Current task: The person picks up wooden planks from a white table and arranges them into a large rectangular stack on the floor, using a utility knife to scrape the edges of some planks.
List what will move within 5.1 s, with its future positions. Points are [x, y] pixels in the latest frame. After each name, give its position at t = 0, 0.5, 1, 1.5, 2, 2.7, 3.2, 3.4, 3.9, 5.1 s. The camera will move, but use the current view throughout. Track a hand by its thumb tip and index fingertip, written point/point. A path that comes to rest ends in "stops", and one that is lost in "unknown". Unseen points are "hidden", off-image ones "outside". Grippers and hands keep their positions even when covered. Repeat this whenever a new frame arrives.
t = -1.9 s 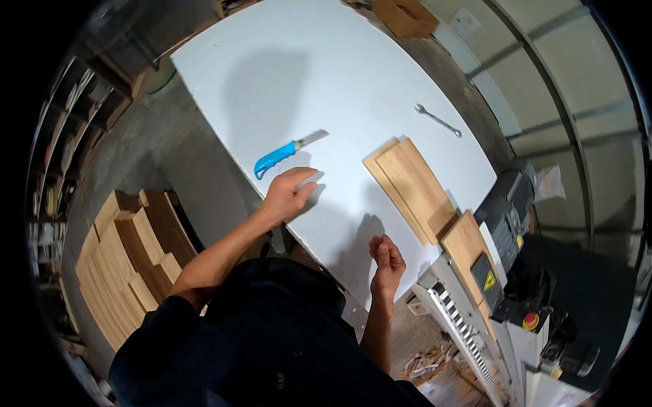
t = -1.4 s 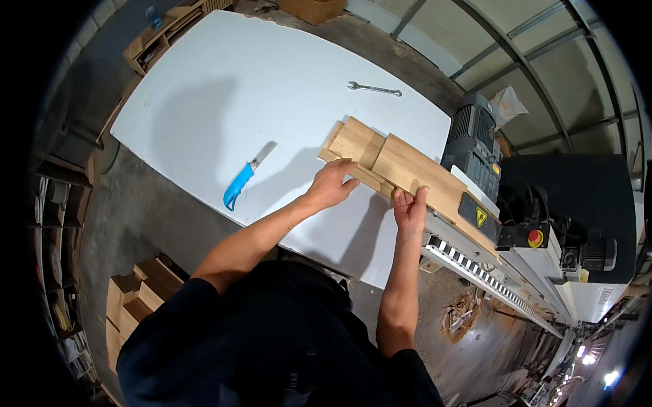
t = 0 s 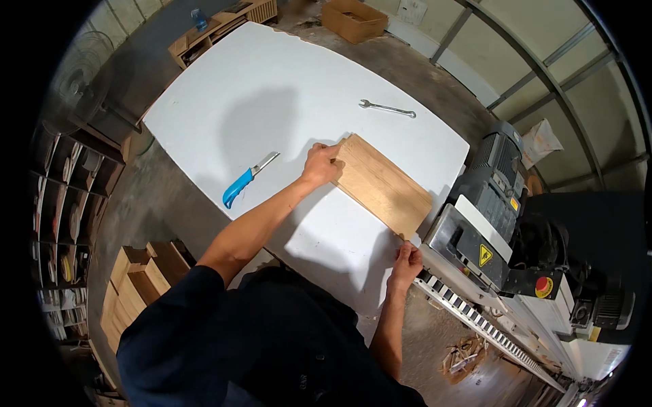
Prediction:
stack of wooden planks: [379, 187] [355, 194] [322, 223] [314, 230] [318, 235] [320, 237] [301, 252] [297, 252] [299, 251] [316, 226]
wooden plank: [381, 185] [376, 183] [352, 208] [351, 211] [348, 213] [346, 212] [330, 226] [328, 225] [334, 224] hidden
wooden plank: hidden hidden hidden hidden hidden hidden [459, 224] [457, 223] [457, 233] [344, 192]
left hand: [341, 164]/[341, 155] [351, 161]/[339, 160] [324, 203]/[312, 192] [331, 223]/[328, 193] [312, 213]/[318, 191] [315, 219]/[315, 188] [315, 228]/[312, 190] [318, 227]/[308, 188] [327, 215]/[309, 189] [319, 196]/[318, 184]
right hand: [406, 242]/[401, 243] [418, 220]/[416, 218] [411, 240]/[410, 241] [408, 244]/[419, 230] [397, 238]/[414, 219] [395, 237]/[405, 226] [446, 221]/[429, 215] [455, 216]/[435, 214] [447, 227]/[441, 231] [414, 222]/[412, 227]

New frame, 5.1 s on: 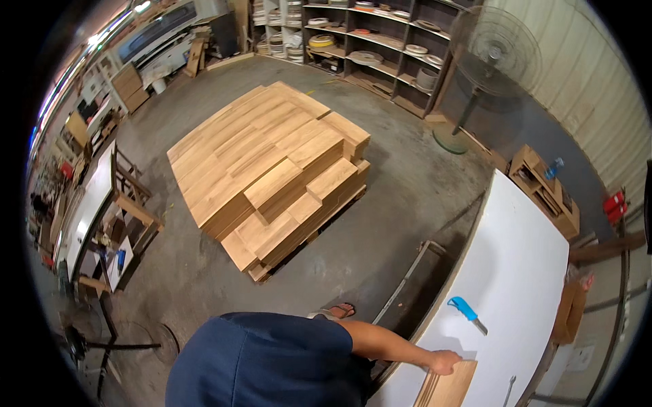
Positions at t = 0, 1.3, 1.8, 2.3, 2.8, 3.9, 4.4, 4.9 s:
stack of wooden planks: [445, 387] [439, 394] [439, 396] [443, 388] [443, 397] stops
wooden plank: [452, 387] [447, 396] [447, 400] [451, 391] hidden hidden hidden hidden
wooden plank: hidden outside outside outside [456, 401] [448, 398] stops
left hand: [450, 369]/[458, 365] [447, 361]/[456, 350] [448, 365]/[458, 357] [448, 365]/[458, 355] [450, 371]/[461, 356] [448, 379]/[455, 361] stops
right hand: outside outside outside outside [425, 389]/[440, 393] outside stops

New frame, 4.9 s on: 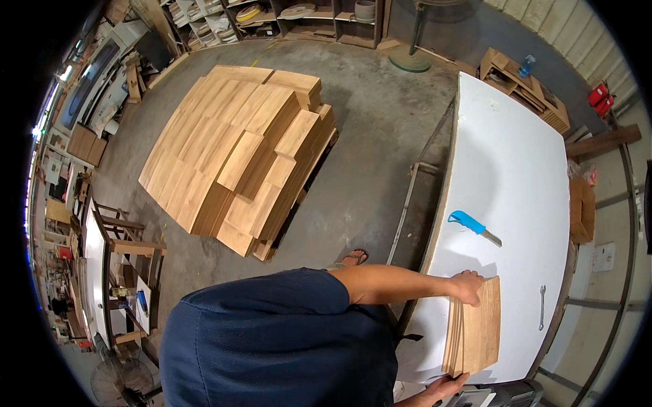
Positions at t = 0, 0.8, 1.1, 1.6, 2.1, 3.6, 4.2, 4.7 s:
stack of wooden planks: [473, 327] [470, 327] [471, 325] [473, 328] [470, 327] [414, 347] [415, 351] [468, 319]
wooden plank: hidden outside outside [463, 403] [480, 341] [413, 346] [415, 351] hidden
left hand: [475, 305]/[479, 283] [472, 302]/[477, 281] [473, 295]/[475, 287] [474, 299]/[477, 286] [479, 297]/[476, 289] [422, 326]/[433, 317] [430, 327]/[447, 318] [455, 284]/[492, 263]
right hand: [469, 376]/[466, 369] [456, 379]/[453, 374] [462, 380]/[463, 373] [466, 389]/[467, 382] [459, 331]/[454, 320] [402, 391]/[397, 382] [399, 397]/[403, 391] [436, 356]/[466, 366]

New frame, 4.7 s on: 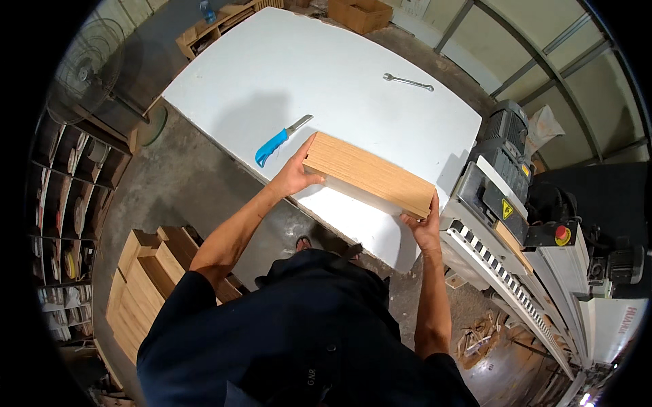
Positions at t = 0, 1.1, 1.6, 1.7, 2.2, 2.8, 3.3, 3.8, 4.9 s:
stack of wooden planks: [369, 175] [367, 180] [370, 181] [361, 185] [228, 225] [189, 268] [190, 268] [184, 264] [184, 264]
left hand: [324, 180]/[318, 134] [318, 181]/[316, 137] [315, 181]/[320, 138] [304, 192]/[306, 145] [203, 268]/[185, 244] [194, 298]/[198, 298] [195, 295]/[203, 295] [187, 292]/[196, 293] [183, 289]/[194, 291]
right hand: [401, 217]/[427, 187] [398, 220]/[429, 196] [404, 223]/[433, 195] [404, 224]/[431, 194] [268, 206]/[260, 167] [170, 248]/[170, 246] [170, 249]/[170, 241] [167, 243]/[169, 240] [165, 245]/[170, 243]

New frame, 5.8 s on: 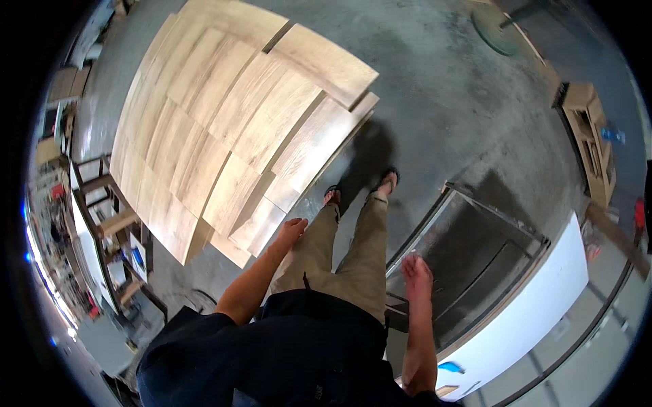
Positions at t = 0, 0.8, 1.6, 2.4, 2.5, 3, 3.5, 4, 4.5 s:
wooden plank: [446, 390] [446, 390] outside outside outside hidden hidden hidden hidden
wooden plank: hidden outside outside outside outside outside [418, 401] [418, 395] [418, 395]
left hand: [304, 218]/[306, 223] [399, 331]/[405, 321] [414, 386]/[429, 385] [418, 398]/[424, 388] [419, 393]/[423, 384] [418, 377]/[438, 377] [421, 373]/[436, 377] [417, 386]/[434, 387] [416, 394]/[430, 390]
right hand: [418, 259]/[413, 255] [407, 375]/[412, 375] outside/[406, 398] [404, 399]/[411, 393] [408, 392]/[413, 386] [384, 394]/[390, 402] [387, 390]/[394, 396] outside/[402, 405] [398, 404]/[399, 402]

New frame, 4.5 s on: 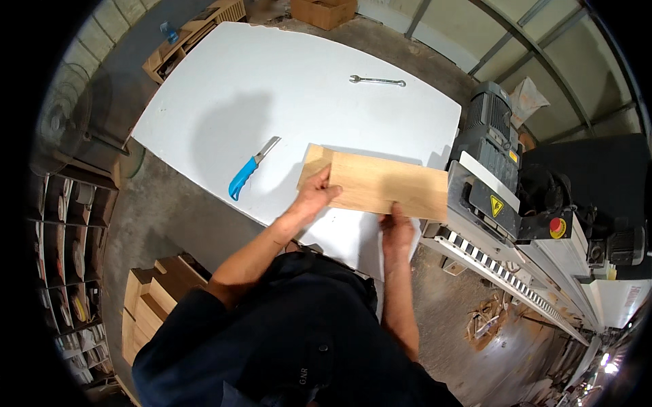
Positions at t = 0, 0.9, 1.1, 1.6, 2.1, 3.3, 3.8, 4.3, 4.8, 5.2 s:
blue utility knife: [253, 165] [253, 165] [253, 165] [253, 165] [253, 165] [253, 165] [253, 165] [253, 165] [253, 165] [219, 204]
wooden plank: [388, 187] [356, 180] stops
wooden plank: hidden hidden hidden hidden hidden [470, 197] [406, 187] [359, 180] [346, 180] [280, 158]
left hand: [341, 190]/[341, 164] [307, 194]/[308, 163] [308, 194]/[308, 162] [306, 178]/[298, 158] [304, 180]/[296, 161] [304, 174]/[299, 158] [366, 199]/[365, 176] [309, 177]/[314, 160] [281, 152]/[285, 146] [225, 208]/[220, 204]
right hand: [397, 204]/[395, 203] [398, 219]/[406, 211] [396, 219]/[405, 212] [403, 209]/[403, 209] [400, 208]/[398, 211] [454, 195]/[436, 191] [384, 205]/[381, 202] [403, 213]/[397, 213] [394, 223]/[391, 215] [313, 208]/[311, 193]

